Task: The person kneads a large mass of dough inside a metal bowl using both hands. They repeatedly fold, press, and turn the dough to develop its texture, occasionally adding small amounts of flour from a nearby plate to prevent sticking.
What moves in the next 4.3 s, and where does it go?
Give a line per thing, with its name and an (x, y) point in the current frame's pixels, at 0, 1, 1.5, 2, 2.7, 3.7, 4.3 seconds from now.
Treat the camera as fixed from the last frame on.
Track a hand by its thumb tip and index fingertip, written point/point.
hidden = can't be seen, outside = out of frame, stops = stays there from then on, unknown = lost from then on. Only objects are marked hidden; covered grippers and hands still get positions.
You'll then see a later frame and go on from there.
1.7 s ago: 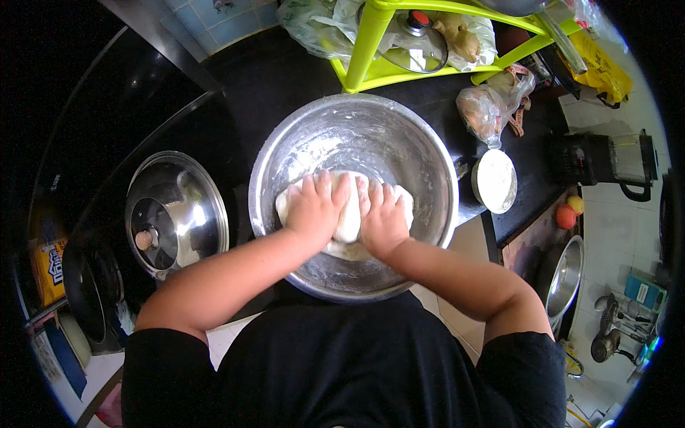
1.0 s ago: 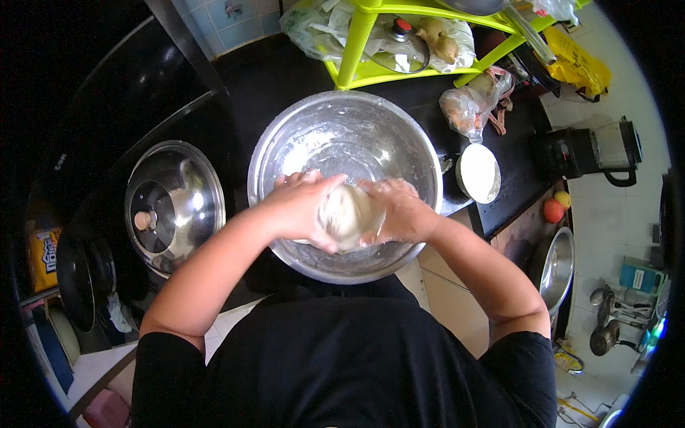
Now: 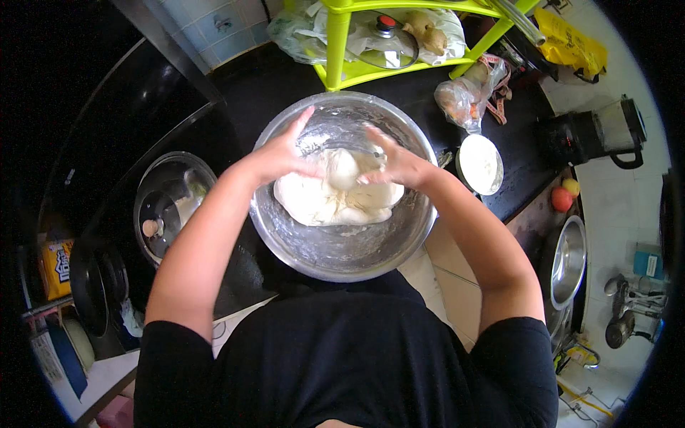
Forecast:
white dough: (338, 193) (329, 186) (328, 190) (328, 186) stops
left hand: (323, 175)/(312, 114) (344, 178)/(338, 177) (355, 184)/(343, 186) (337, 181)/(340, 177) (327, 190)/(350, 197) (340, 163)/(336, 163) (338, 159)/(361, 166)
right hand: (362, 185)/(368, 126) (350, 226)/(356, 223) (321, 235)/(328, 238) (326, 231)/(318, 223) (327, 213)/(333, 192) (345, 187)/(330, 150) (338, 162)/(326, 160)

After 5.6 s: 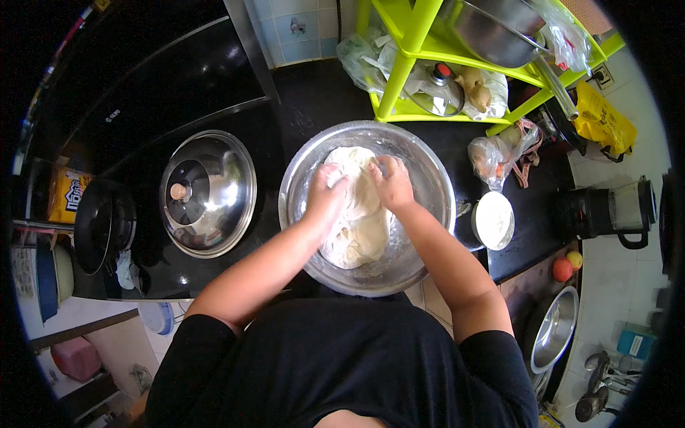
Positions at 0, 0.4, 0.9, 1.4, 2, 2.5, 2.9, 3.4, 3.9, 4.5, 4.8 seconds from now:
white dough: (353, 208) (355, 226) (353, 225) (361, 228) (357, 225) (362, 235) (357, 236) (359, 210) (387, 174) (362, 236) (380, 238)
left hand: (347, 179)/(343, 169) (356, 208)/(351, 191) (346, 219)/(362, 171) (345, 241)/(363, 184) (352, 225)/(364, 183) (338, 252)/(360, 194) (344, 245)/(357, 202) (325, 184)/(323, 160) (306, 174)/(300, 152) (308, 169)/(301, 154) unknown
right hand: (368, 168)/(378, 158) (375, 213)/(374, 194) (365, 213)/(371, 181) (377, 247)/(375, 193) (369, 225)/(379, 186) (381, 258)/(382, 200) (364, 257)/(377, 206) (366, 237)/(361, 194) (388, 147)/(392, 149) (382, 263)/(356, 258) (412, 221)/(421, 194)

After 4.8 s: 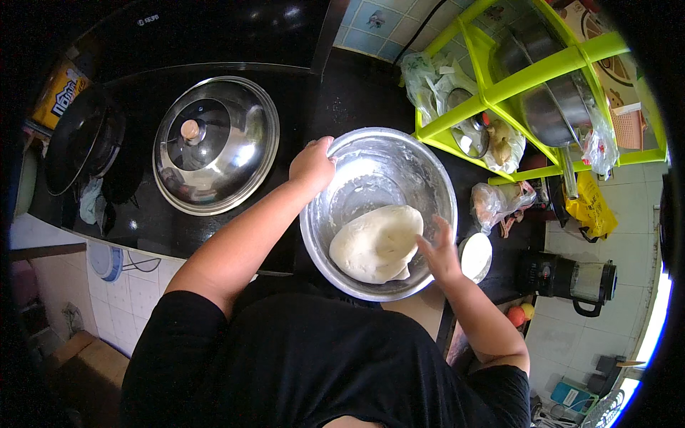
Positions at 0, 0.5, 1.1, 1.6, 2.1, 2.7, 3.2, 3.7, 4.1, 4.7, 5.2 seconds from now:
white dough: (376, 244) (354, 231) (368, 232) (361, 214) (361, 224) (379, 249) (375, 245) (376, 222) (374, 205) (385, 174) (372, 218)
right hand: (413, 238)/(427, 216) (351, 244)/(335, 219) (370, 251)/(371, 245) (352, 219)/(354, 221) (469, 253)/(471, 246) (478, 242)/(475, 239) (405, 175)/(402, 162) (435, 177)/(431, 171) (426, 210)/(424, 201) (410, 216)/(406, 206) (409, 197)/(420, 190)

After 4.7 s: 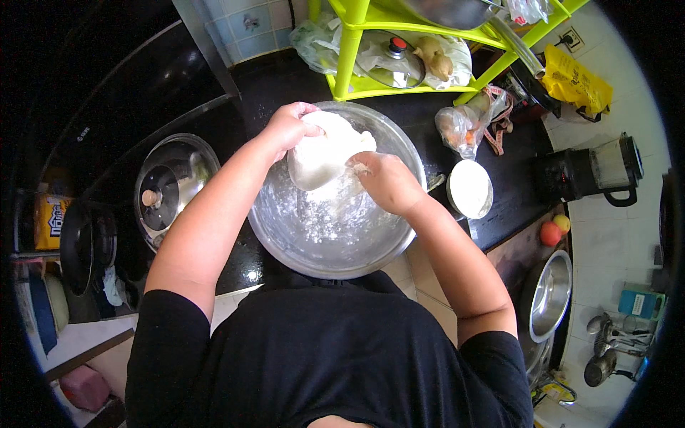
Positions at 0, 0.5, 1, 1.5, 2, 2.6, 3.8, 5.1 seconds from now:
white dough: (324, 150) (336, 196) (334, 219) (330, 203) (329, 198) (333, 214) (330, 198) (331, 186)
left hand: (321, 133)/(319, 114) (318, 178)/(325, 163) (327, 202)/(319, 174) (324, 204)/(322, 159) (316, 200)/(323, 154) (330, 226)/(329, 172) (314, 193)/(319, 157) (325, 176)/(324, 144)
right hand: (355, 180)/(352, 171) (363, 159)/(377, 147) (348, 215)/(352, 165) (342, 189)/(340, 163) (337, 200)/(344, 159) (333, 223)/(340, 178) (344, 179)/(343, 162) (349, 161)/(348, 154)

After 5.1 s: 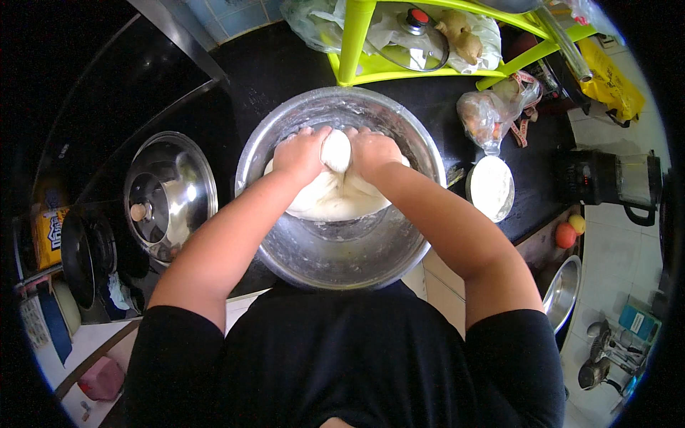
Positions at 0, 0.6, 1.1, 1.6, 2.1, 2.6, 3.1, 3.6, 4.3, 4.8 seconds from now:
white dough: (336, 180) (343, 222) (337, 177) (349, 178) (347, 198) (347, 195) (345, 190) (342, 198) (339, 202) (338, 189)
left hand: (329, 169)/(327, 131) (333, 245)/(336, 193) (339, 181)/(321, 132) (314, 207)/(298, 150) (331, 187)/(325, 184) (361, 177)/(352, 180) (366, 170)/(359, 171) (301, 137)/(316, 145) (341, 221)/(319, 155) (334, 183)/(318, 136)
right hand: (357, 151)/(355, 141) (359, 237)/(355, 192) (354, 172)/(347, 129) (350, 193)/(353, 200) (347, 200)/(354, 189) (350, 227)/(363, 225) (341, 211)/(347, 211) (356, 149)/(362, 140) (347, 201)/(347, 154) (337, 183)/(355, 141)

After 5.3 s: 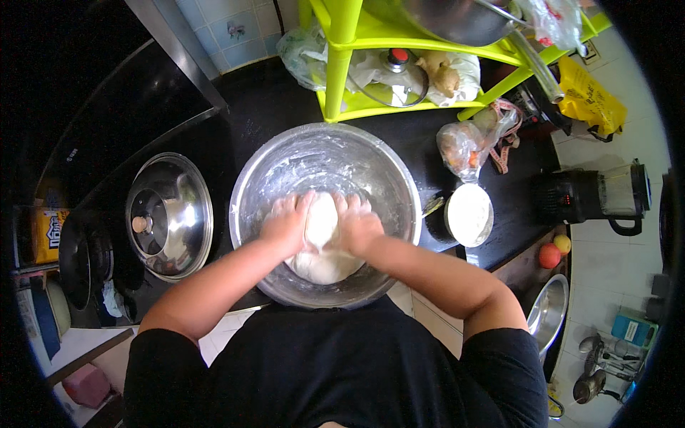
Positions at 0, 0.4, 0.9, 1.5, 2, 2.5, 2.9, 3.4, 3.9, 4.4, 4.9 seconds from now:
white dough: (322, 238) (323, 211) (326, 244) (323, 210) (325, 248) (321, 215) (325, 237) (324, 238) (323, 214) (329, 204) (317, 225)
left hand: (312, 251)/(308, 191) (311, 192)/(302, 162) (321, 273)/(317, 211) (318, 196)/(313, 158) (324, 273)/(322, 221) (317, 209)/(314, 169) (317, 258)/(318, 202) (310, 238)/(316, 206) (311, 234)/(317, 181) (293, 192)/(303, 177) (344, 214)/(338, 210)
right hand: (328, 247)/(339, 191) (335, 184)/(343, 165) (328, 273)/(344, 213) (340, 178)/(338, 166) (333, 278)/(338, 218) (325, 207)/(333, 169) (336, 253)/(336, 192) (337, 249)/(332, 205) (335, 228)/(340, 174) (347, 212)/(354, 188) (325, 272)/(336, 268)

